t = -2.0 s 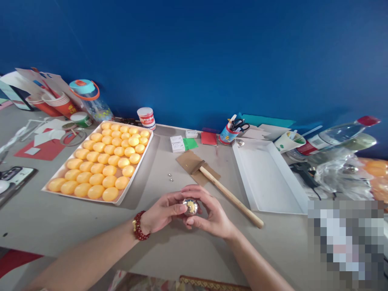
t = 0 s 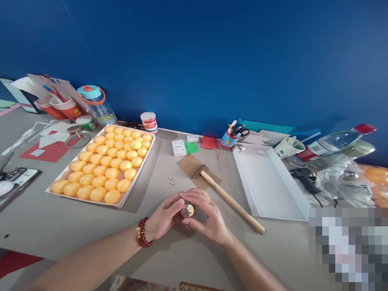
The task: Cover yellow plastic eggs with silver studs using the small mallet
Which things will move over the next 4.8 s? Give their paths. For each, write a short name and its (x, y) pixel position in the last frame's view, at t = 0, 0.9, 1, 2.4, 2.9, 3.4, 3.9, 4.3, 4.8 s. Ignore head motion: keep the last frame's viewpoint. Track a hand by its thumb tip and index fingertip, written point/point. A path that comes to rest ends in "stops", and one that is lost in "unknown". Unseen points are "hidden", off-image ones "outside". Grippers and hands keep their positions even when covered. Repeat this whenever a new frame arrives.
silver-studded yellow egg: (188, 211) (188, 225) (188, 224) (183, 201) (183, 201) (184, 204) (183, 200) (182, 199) (183, 204)
silver stud: (172, 184) (172, 184) (172, 184) (193, 196) (195, 194) (195, 195) (196, 196) (192, 204) (188, 208)
left hand: (184, 197)/(192, 199) (189, 206)/(192, 219) (191, 209)/(195, 218) (181, 194)/(190, 195) (181, 194)/(190, 195) (181, 194)/(192, 197) (181, 192)/(191, 194) (182, 193)/(188, 186) (185, 198)/(188, 200)
right hand: (183, 225)/(182, 199) (199, 210)/(186, 193) (199, 197)/(190, 188) (195, 195)/(194, 196) (199, 192)/(201, 192) (198, 195)/(196, 199) (200, 196)/(199, 199) (195, 203)/(196, 209) (190, 206)/(192, 212)

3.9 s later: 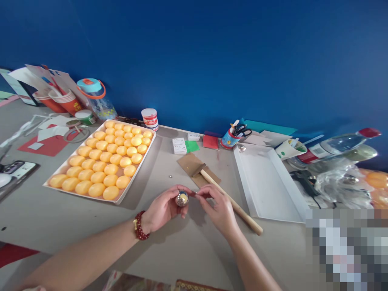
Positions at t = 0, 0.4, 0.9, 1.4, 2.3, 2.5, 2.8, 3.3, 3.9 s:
silver stud: (195, 195) (191, 203) (188, 206) (186, 204) hidden hidden hidden hidden hidden
left hand: (180, 191)/(190, 193) (182, 192)/(187, 185) (184, 197)/(187, 198) (183, 196)/(187, 198) (183, 196)/(186, 200) (184, 197)/(186, 201) (184, 198)/(186, 202) stops
right hand: (200, 195)/(198, 198) (194, 203)/(195, 208) (190, 205)/(191, 211) stops

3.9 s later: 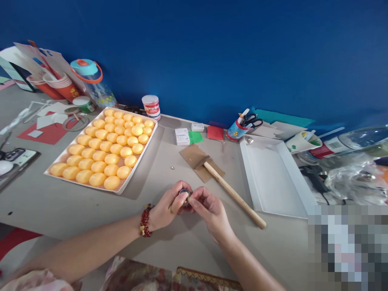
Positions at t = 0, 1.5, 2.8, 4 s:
silver-studded yellow egg: (184, 197) (178, 177) (176, 176) (186, 210)
small wooden-handled mallet: (231, 192) (222, 190) (217, 193) (228, 194)
left hand: (186, 191)/(189, 197) (174, 175)/(185, 168) (172, 172)/(182, 165) (179, 192)/(193, 203)
right hand: (190, 197)/(193, 202) (221, 193)/(213, 186) (215, 193)/(207, 185) (180, 228)/(179, 201)

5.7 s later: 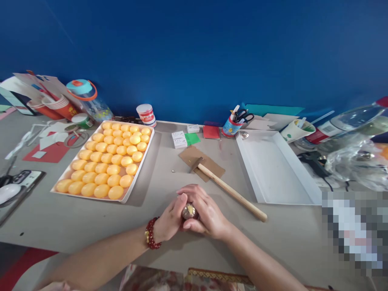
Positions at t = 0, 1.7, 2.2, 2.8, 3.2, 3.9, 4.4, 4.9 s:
silver-studded yellow egg: (189, 211) (188, 210) (187, 202) (186, 200) (184, 201) (185, 201) (187, 202) (183, 214)
left hand: (185, 192)/(198, 204) (190, 205)/(186, 204) (184, 190)/(189, 199) (185, 184)/(191, 194) (184, 185)/(188, 195) (184, 187)/(189, 196) (187, 188)/(189, 196) (181, 203)/(196, 210)
right hand: (186, 232)/(179, 201) (181, 226)/(178, 198) (184, 215)/(179, 191) (187, 210)/(182, 189) (183, 213)/(182, 194) (180, 213)/(180, 192) (183, 213)/(181, 190) (178, 177)/(174, 175)

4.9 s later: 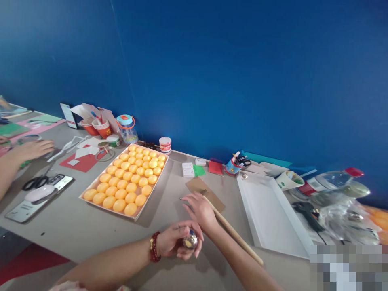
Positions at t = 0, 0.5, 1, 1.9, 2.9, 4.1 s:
silver-studded yellow egg: (190, 239) (187, 217) (191, 214) (195, 216) stops
silver stud: (180, 198) (189, 205) (200, 213) (202, 217) (199, 218) hidden
left hand: (190, 229)/(201, 238) (185, 207)/(193, 213) (190, 213)/(197, 208) (195, 222)/(200, 209) (196, 224)/(199, 210) (197, 226)/(200, 212)
right hand: (185, 205)/(182, 202) (193, 196)/(191, 199) (202, 211)/(203, 216) (206, 218)/(206, 221) (201, 218)/(201, 221) (201, 220)/(201, 223)

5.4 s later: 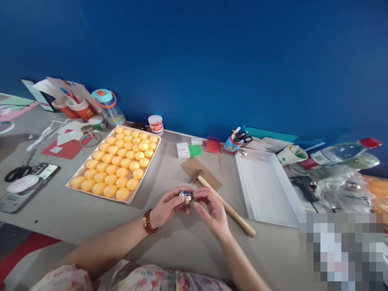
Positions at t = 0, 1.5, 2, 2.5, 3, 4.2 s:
silver-studded yellow egg: (186, 197) (171, 189) (170, 191) (170, 192) (170, 190) (171, 188)
small wooden-handled mallet: (223, 203) (210, 198) (206, 203) (204, 206) (204, 203) (210, 198)
left hand: (184, 198)/(192, 192) (168, 178)/(177, 188) (168, 178)/(174, 187) (169, 178)/(175, 187) (168, 177)/(174, 185) (170, 178)/(177, 185)
right hand: (196, 203)/(195, 198) (207, 200)/(202, 194) (201, 203)/(193, 195) (198, 203)/(191, 196) (199, 201)/(193, 196) (206, 194)/(202, 188)

